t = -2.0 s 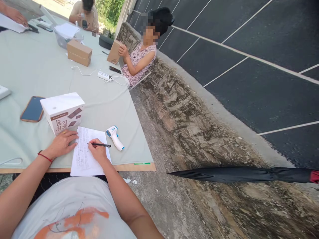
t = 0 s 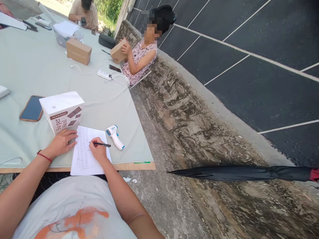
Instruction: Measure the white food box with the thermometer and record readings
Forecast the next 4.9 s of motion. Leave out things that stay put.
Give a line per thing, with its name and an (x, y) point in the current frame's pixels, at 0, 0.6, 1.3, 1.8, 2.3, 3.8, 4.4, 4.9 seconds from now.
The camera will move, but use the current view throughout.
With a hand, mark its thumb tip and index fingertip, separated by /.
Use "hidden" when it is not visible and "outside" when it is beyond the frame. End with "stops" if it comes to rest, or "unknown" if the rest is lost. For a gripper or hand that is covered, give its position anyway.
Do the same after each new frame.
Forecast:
white Super Meal food box: (62, 112) (62, 112) (63, 111) (66, 112) (66, 112) (79, 121) stops
black pen: (101, 144) (103, 143) (101, 143) (97, 147) (97, 146) (90, 147) (84, 145) (84, 145)
left hand: (77, 141)/(79, 138) (69, 134)/(71, 129) (64, 128)/(50, 114) (68, 130)/(54, 118) (67, 130)/(52, 119) (74, 135)/(66, 122) stops
right hand: (92, 143)/(92, 144) (92, 141)/(92, 142) (91, 141)/(91, 142) (98, 138)/(97, 133) (97, 138)/(96, 132) (94, 141)/(92, 132) stops

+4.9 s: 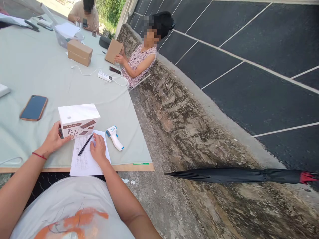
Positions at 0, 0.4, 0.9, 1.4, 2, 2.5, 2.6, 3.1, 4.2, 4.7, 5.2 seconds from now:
white Super Meal food box: (79, 121) (79, 121) (79, 121) (79, 121) (74, 117) (74, 117) (74, 117) (74, 116) (78, 119) stops
white and blue infrared thermometer: (115, 137) (115, 137) (113, 135) (113, 137) (88, 138) (87, 137) (87, 137) (88, 137) (117, 137) (117, 137) (118, 140)
right hand: (93, 143)/(92, 134) (93, 143)/(92, 134) (106, 140)/(112, 132) (112, 142)/(114, 137) (85, 145)/(87, 146) (83, 143)/(85, 144) (83, 143)/(85, 144) (83, 142)/(85, 144) (115, 142)/(119, 136) (116, 142)/(120, 136) (100, 144)/(97, 136)

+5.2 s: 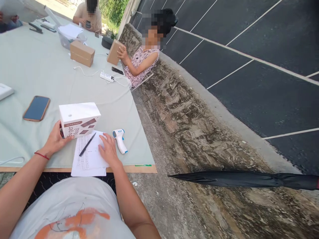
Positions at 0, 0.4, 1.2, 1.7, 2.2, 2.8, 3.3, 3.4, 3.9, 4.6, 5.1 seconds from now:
white Super Meal food box: (79, 120) (75, 116) stops
black pen: (87, 145) (85, 151) (107, 150) (110, 146) (108, 146) (106, 145) stops
right hand: (102, 145)/(99, 136) (90, 144)/(85, 141) (96, 144)/(94, 141) stops

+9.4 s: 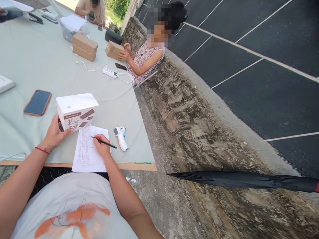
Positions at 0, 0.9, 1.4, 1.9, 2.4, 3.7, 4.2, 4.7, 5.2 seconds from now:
white Super Meal food box: (77, 112) (78, 113) (78, 113) (79, 113) (81, 113) (68, 107) (69, 108) (77, 106) (77, 106)
left hand: (75, 128)/(66, 115) (75, 129)/(67, 115) (75, 129)/(67, 114) (76, 129)/(68, 115) (76, 130)/(69, 116) (69, 125)/(61, 115) (70, 124)/(60, 112) (69, 128)/(68, 125) (81, 141)/(84, 141)

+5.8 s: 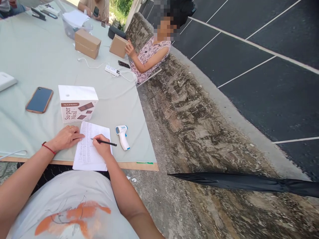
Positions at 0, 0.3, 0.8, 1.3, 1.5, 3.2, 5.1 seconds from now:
white and blue infrared thermometer: (123, 137) (123, 137) (123, 137) (123, 137) (123, 137) (119, 131) (91, 125)
black pen: (105, 142) (105, 142) (105, 142) (105, 142) (105, 142) (96, 143) (96, 143)
right hand: (95, 140)/(94, 141) (94, 140)/(94, 141) (95, 140)/(94, 141) (95, 140)/(95, 141) (95, 140)/(95, 141) (116, 135)/(117, 133) (87, 128)/(87, 126)

